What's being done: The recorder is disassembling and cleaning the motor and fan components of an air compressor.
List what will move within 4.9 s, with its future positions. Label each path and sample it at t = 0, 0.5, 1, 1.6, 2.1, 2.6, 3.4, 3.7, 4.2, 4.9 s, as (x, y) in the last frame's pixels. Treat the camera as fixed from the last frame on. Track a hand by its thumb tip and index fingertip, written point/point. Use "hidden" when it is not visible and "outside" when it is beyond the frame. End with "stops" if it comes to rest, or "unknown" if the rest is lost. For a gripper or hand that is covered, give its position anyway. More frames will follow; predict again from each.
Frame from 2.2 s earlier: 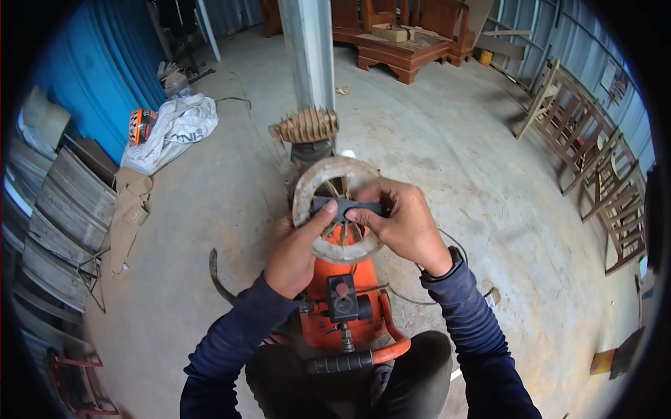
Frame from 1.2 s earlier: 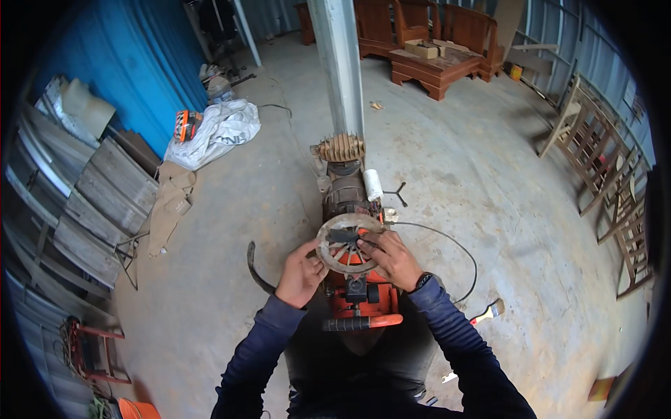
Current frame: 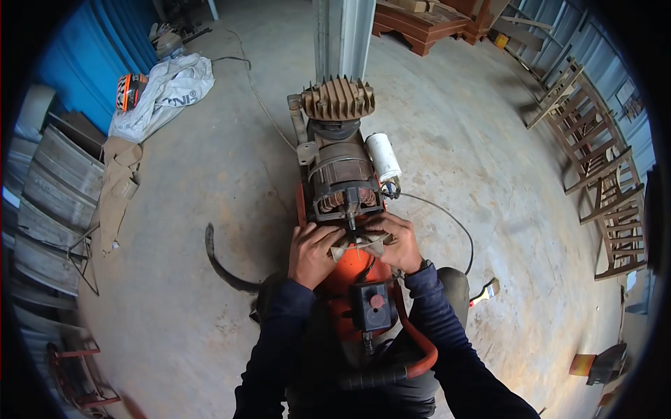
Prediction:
round beige plastic fan wheel: (356, 243) (358, 247) (357, 247) (358, 255) (358, 261) (359, 260) (358, 264) (357, 265) (354, 245) (359, 246)
dark rubber strip: (355, 233) (357, 236) (354, 236) (355, 244) (354, 248) (353, 250) hidden hidden hidden hidden
left hand: (340, 243)/(340, 232) (342, 248)/(344, 235) (342, 246)/(345, 224) (346, 261)/(350, 234) (348, 267)/(350, 235) (342, 265)/(351, 234) (340, 269)/(354, 243) (342, 268)/(354, 244) (339, 244)/(345, 226) (344, 248)/(347, 229)
right hand: (362, 245)/(367, 228) (369, 246)/(372, 231) (363, 246)/(368, 231) (369, 253)/(370, 242) (369, 260)/(366, 244) (368, 262)/(364, 243) (366, 268)/(363, 248) (366, 267)/(363, 248) (367, 244)/(362, 225) (367, 246)/(377, 220)

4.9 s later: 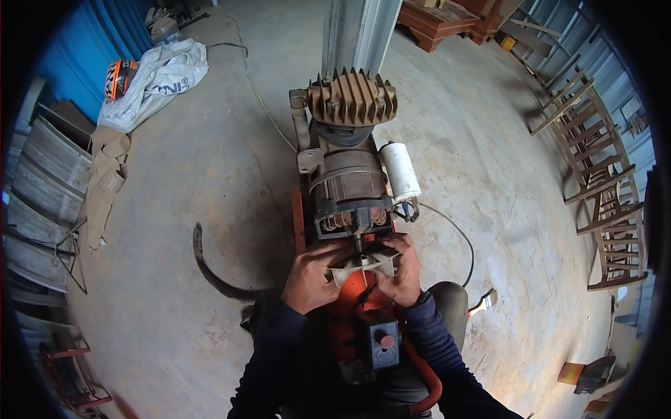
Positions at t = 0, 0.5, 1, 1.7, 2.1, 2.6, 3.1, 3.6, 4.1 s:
round beige plastic fan wheel: (363, 267) (365, 266) (359, 270) (363, 269) (366, 265) (361, 266) (363, 264) (366, 265) (377, 269)
left hand: (347, 270)/(351, 249) (374, 273)/(352, 248) (379, 262)/(343, 245) (381, 263)/(342, 257) (381, 258)/(342, 253) (378, 258)/(337, 251) (375, 258)/(339, 253) (382, 260)/(343, 258) (385, 265)/(349, 257)
right hand: (371, 266)/(385, 240) (372, 269)/(387, 238) (361, 281)/(381, 249) (376, 277)/(387, 247) (394, 259)/(390, 251) (385, 262)/(389, 254) (384, 262)/(389, 248) (395, 259)/(390, 250) (407, 266)/(394, 259)

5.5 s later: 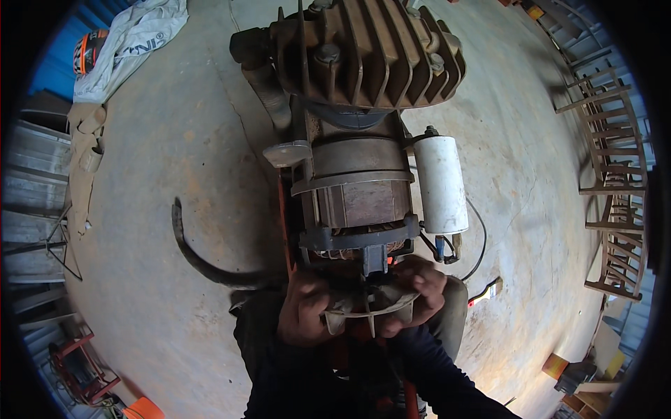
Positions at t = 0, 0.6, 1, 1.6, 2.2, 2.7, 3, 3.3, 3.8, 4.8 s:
round beige plastic fan wheel: (370, 309) (373, 306) (376, 307) (363, 295) (364, 293) (371, 297) (371, 303) (374, 302) (372, 301) (379, 299)
left hand: (359, 298)/(329, 296) (354, 299)/(330, 290) (358, 304)/(333, 294) (338, 297)/(327, 285) (327, 292)/(326, 276) (365, 336)/(326, 291) (436, 303)/(343, 307) (407, 321)/(324, 310) (416, 302)/(346, 274) (417, 270)/(381, 269)
right hand: (392, 317)/(424, 280) (369, 300)/(407, 274) (370, 306)/(409, 281) (368, 303)/(408, 276) (391, 285)/(402, 258) (404, 297)/(408, 277) (403, 309)/(405, 281) (409, 314)/(406, 280) (402, 314)/(403, 277) (398, 317)/(408, 277)

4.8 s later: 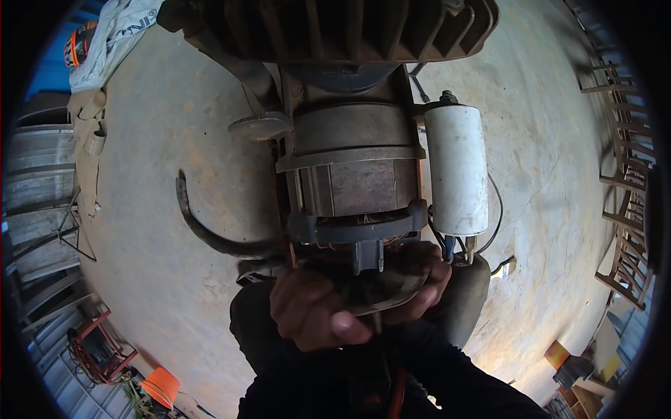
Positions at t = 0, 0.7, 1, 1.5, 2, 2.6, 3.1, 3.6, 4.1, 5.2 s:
round beige plastic fan wheel: (375, 296) (354, 248) (353, 235) (363, 263) (363, 268) (372, 305) outside outside outside outside
dark rubber strip: hidden hidden hidden hidden hidden (374, 294) outside outside outside (233, 395)
left hand: (421, 268)/(370, 281) (276, 233)/(268, 216) (291, 261)/(277, 238) (350, 273)/(342, 258) (351, 270)/(344, 260) (354, 342)/(355, 301) outside outside outside (241, 398)/(257, 399)
right hand: (397, 312)/(413, 267) (358, 282)/(418, 256) (346, 260)/(405, 214) (361, 249)/(396, 230) (365, 256)/(400, 245) (378, 288)/(408, 291) (402, 417)/outside outside outside outside

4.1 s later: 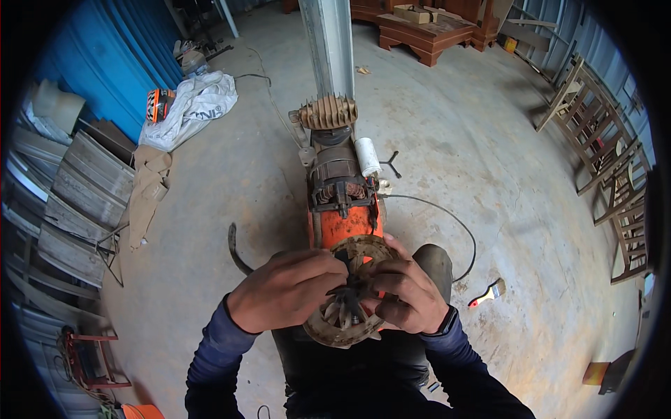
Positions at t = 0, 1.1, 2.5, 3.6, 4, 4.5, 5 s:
round beige plastic fan wheel: (352, 291) (374, 322) (387, 310) (339, 342) (348, 357) (370, 358) (377, 347)
dark rubber strip: (348, 290) (267, 251) (312, 268) (325, 283) (332, 338) (348, 347) (358, 314)
left hand: (324, 289)/(337, 279) (270, 258)/(279, 263) (295, 258)/(323, 268) (350, 301)/(360, 269) (315, 347)/(323, 324) (329, 367)/(332, 358) (338, 312)/(339, 305)
right hand: (367, 303)/(378, 304) (379, 333)/(411, 338) (391, 316)/(426, 320) (354, 356)/(348, 311) (375, 362)/(368, 342) (393, 364)/(402, 353) (398, 357)/(389, 323)

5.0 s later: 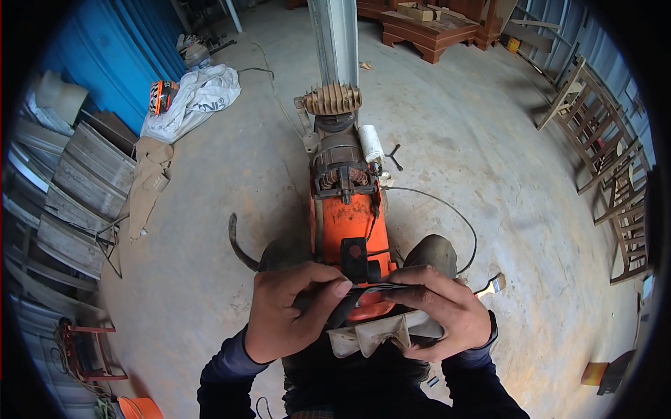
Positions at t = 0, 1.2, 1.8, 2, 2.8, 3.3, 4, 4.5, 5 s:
round beige plastic fan wheel: (382, 327) (375, 322) (372, 335) (374, 334) (355, 212) (352, 218) (350, 228) (346, 219) (355, 218)
dark rubber strip: (362, 291) (354, 278) (354, 316) (358, 320) (353, 241) (351, 213) hidden hidden (348, 216)
left hand: (342, 289)/(343, 281) (346, 276)/(335, 268) (346, 318)/(351, 315) (342, 329)/(359, 310) (343, 232)/(342, 203) (325, 229)/(342, 210) (336, 229)/(346, 212) (331, 220)/(332, 199) (341, 225)/(340, 209)
right hand: (402, 339)/(394, 300) (391, 327)/(419, 315) (385, 338)/(413, 319) (387, 339)/(415, 317) (366, 231)/(383, 199) (364, 236)/(375, 227) (363, 233)/(369, 218) (360, 226)/(368, 210) (360, 229)/(373, 204)

